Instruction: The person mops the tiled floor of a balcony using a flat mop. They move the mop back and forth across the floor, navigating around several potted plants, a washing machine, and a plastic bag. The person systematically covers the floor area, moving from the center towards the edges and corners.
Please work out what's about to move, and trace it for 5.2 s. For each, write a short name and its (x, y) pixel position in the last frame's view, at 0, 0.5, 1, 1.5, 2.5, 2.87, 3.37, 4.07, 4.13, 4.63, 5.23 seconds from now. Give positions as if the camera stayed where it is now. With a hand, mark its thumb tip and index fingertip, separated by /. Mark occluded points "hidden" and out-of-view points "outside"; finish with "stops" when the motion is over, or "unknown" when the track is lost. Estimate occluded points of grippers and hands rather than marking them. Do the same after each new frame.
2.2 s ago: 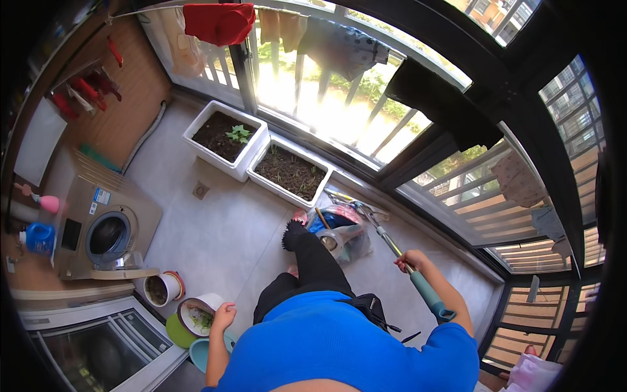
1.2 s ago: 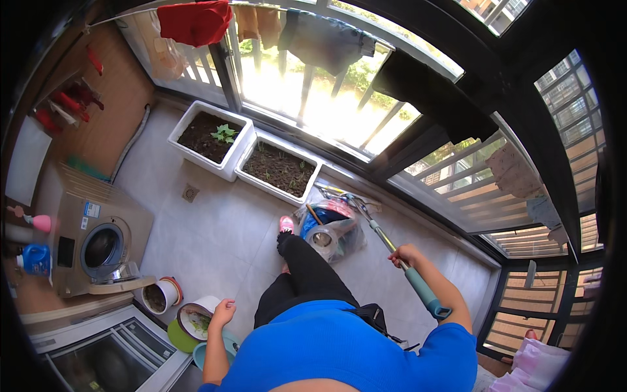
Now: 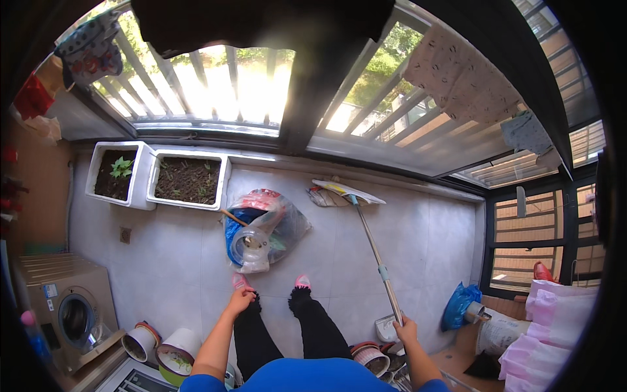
flat mop with metal pole and teal grip: (376, 255) (339, 255) (329, 231) (329, 231) (329, 231) (329, 231) (329, 231) (329, 231) (329, 231) (342, 245) (360, 258)
clear plastic bag stuffed with items: (263, 229) (263, 229) (263, 229) (263, 229) (261, 232) (261, 233) (268, 242) (279, 247) stops
left hand: (252, 294)/(253, 291) (200, 247)/(200, 244) (217, 239)/(218, 237) (221, 234)/(221, 229) (230, 215)/(230, 214) (231, 217)/(231, 214) (239, 243)/(238, 240) (259, 270)/(259, 267) (258, 271)/(259, 268) (241, 280)/(244, 279) (243, 314)/(227, 302)
right hand: (395, 322)/(398, 318) (324, 325)/(327, 326) (309, 256)/(310, 258) (269, 254)/(275, 250) (278, 255)/(277, 264) (284, 259)/(286, 265) (303, 257)/(306, 263) (317, 244)/(319, 250) (319, 245)/(320, 250) (327, 296)/(331, 298) (367, 297)/(367, 296)

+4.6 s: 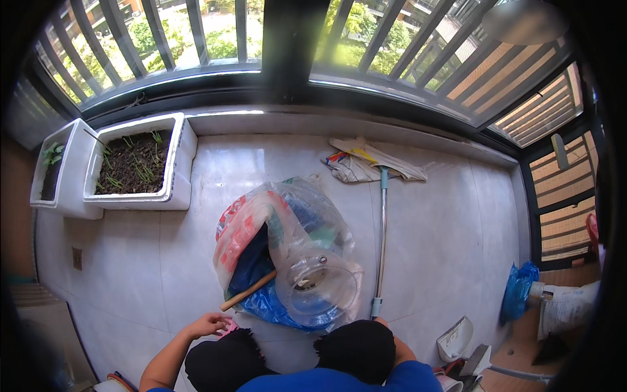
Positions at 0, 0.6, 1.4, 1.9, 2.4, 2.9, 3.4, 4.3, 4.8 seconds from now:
flat mop with metal pole and teal grip: (383, 240) (481, 237) hidden hidden (39, 165) hidden hidden hidden hidden
left hand: (223, 322)/(230, 319) outside/(191, 373) outside outside outside (420, 115)/(460, 166) (295, 80)/(305, 79) (324, 40)/(325, 43) (318, 47)/(322, 46)
right hand: (369, 323)/(375, 323) (481, 318)/(478, 315) unknown

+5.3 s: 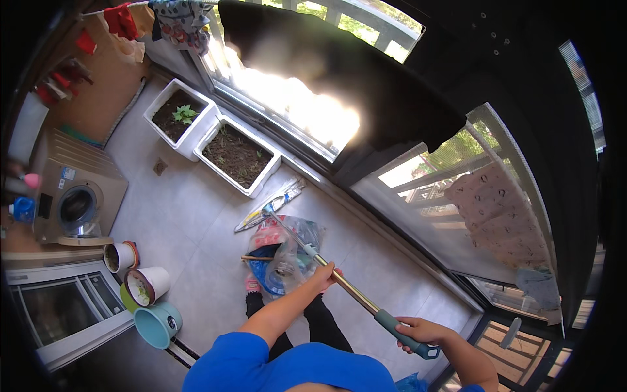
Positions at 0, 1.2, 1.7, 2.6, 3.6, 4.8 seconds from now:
flat mop with metal pole and teal grip: (310, 251) (311, 243) (328, 238) (322, 244) (305, 247) (378, 305)
left hand: (336, 264)/(336, 266) (333, 249)/(333, 251) (346, 243)/(347, 246) (340, 253)/(341, 255) (322, 252)/(323, 255) (406, 320)/(402, 323)
right hand: (400, 328)/(395, 324) (414, 296)/(400, 294) (433, 284)/(418, 283) (421, 302)/(408, 297) (404, 297)/(391, 297) outside

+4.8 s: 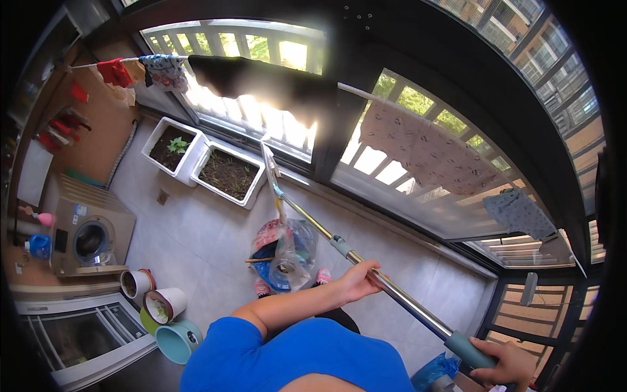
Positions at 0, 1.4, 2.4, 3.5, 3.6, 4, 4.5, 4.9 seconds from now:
flat mop with metal pole and teal grip: (340, 245) (296, 251) (309, 236) (304, 237) (306, 238) (296, 243) (294, 256) (314, 271)
left hand: (379, 265)/(377, 269) (330, 260)/(332, 262) (336, 247)/(338, 249) (328, 253)/(329, 257) (331, 257)/(333, 260) (321, 265)/(325, 267) (317, 280)/(317, 283) (322, 298)/(321, 298)
right hand: (475, 375)/(477, 339) (381, 308)/(379, 293) (397, 276)/(391, 268) (377, 292)/(374, 285) (380, 297)/(377, 289) (361, 314)/(360, 306) (342, 351)/(341, 341) (321, 371)/(322, 359)

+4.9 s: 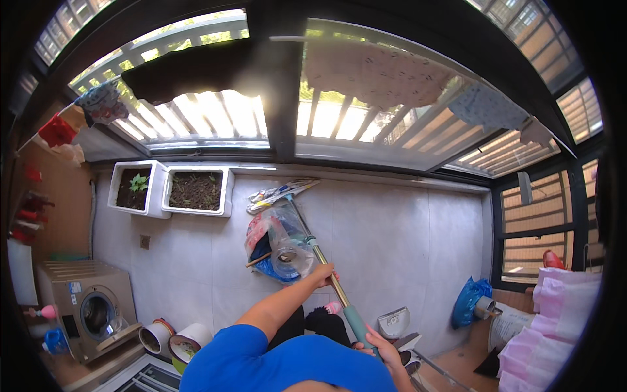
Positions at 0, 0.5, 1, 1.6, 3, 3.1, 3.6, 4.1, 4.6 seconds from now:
flat mop with metal pole and teal grip: (313, 243) (381, 297) (391, 282) (409, 303) (403, 257) (407, 259) (406, 281) (420, 251) (436, 281)
left hand: (333, 268)/(332, 269) (381, 323)/(378, 325) (387, 303)/(384, 306) (402, 349)/(397, 352) (388, 296)/(381, 299) (392, 300)/(385, 302) (389, 326)/(383, 326) (406, 290)/(403, 293) (421, 325)/(417, 328)
right hand: (369, 335)/(362, 324) (391, 389)/(388, 379) (409, 374)/(406, 361) outside/(408, 389) (409, 342)/(402, 336) (413, 345)/(406, 339) (409, 366)/(402, 361) (430, 334)/(421, 327) (438, 369)/(430, 362)

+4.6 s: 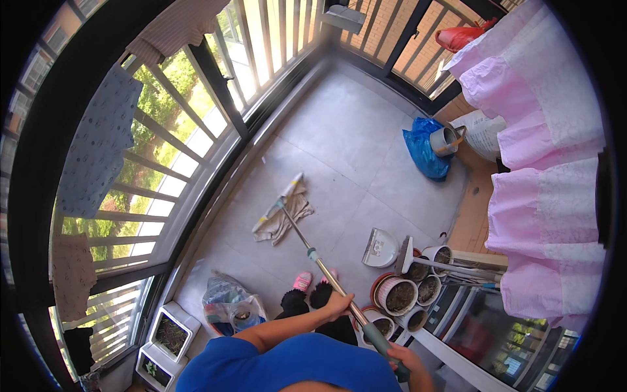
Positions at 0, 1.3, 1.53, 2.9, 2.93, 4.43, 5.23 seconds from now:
flat mop with metal pole and teal grip: (312, 254) (324, 168) (343, 175) (344, 113) (346, 117) (379, 125) (370, 66)
left hand: (352, 293)/(352, 299) (350, 203)/(349, 208) (375, 215)/(373, 221) (366, 140)/(366, 146) (369, 148)/(368, 154) (405, 168)/(403, 173) (387, 87)/(388, 92)
right hand: (388, 348)/(379, 339) (399, 226)/(387, 225) (416, 250)/(409, 246) (411, 148)/(402, 150) (414, 157)/(405, 159) (446, 186)/(434, 186) (430, 81)/(421, 85)

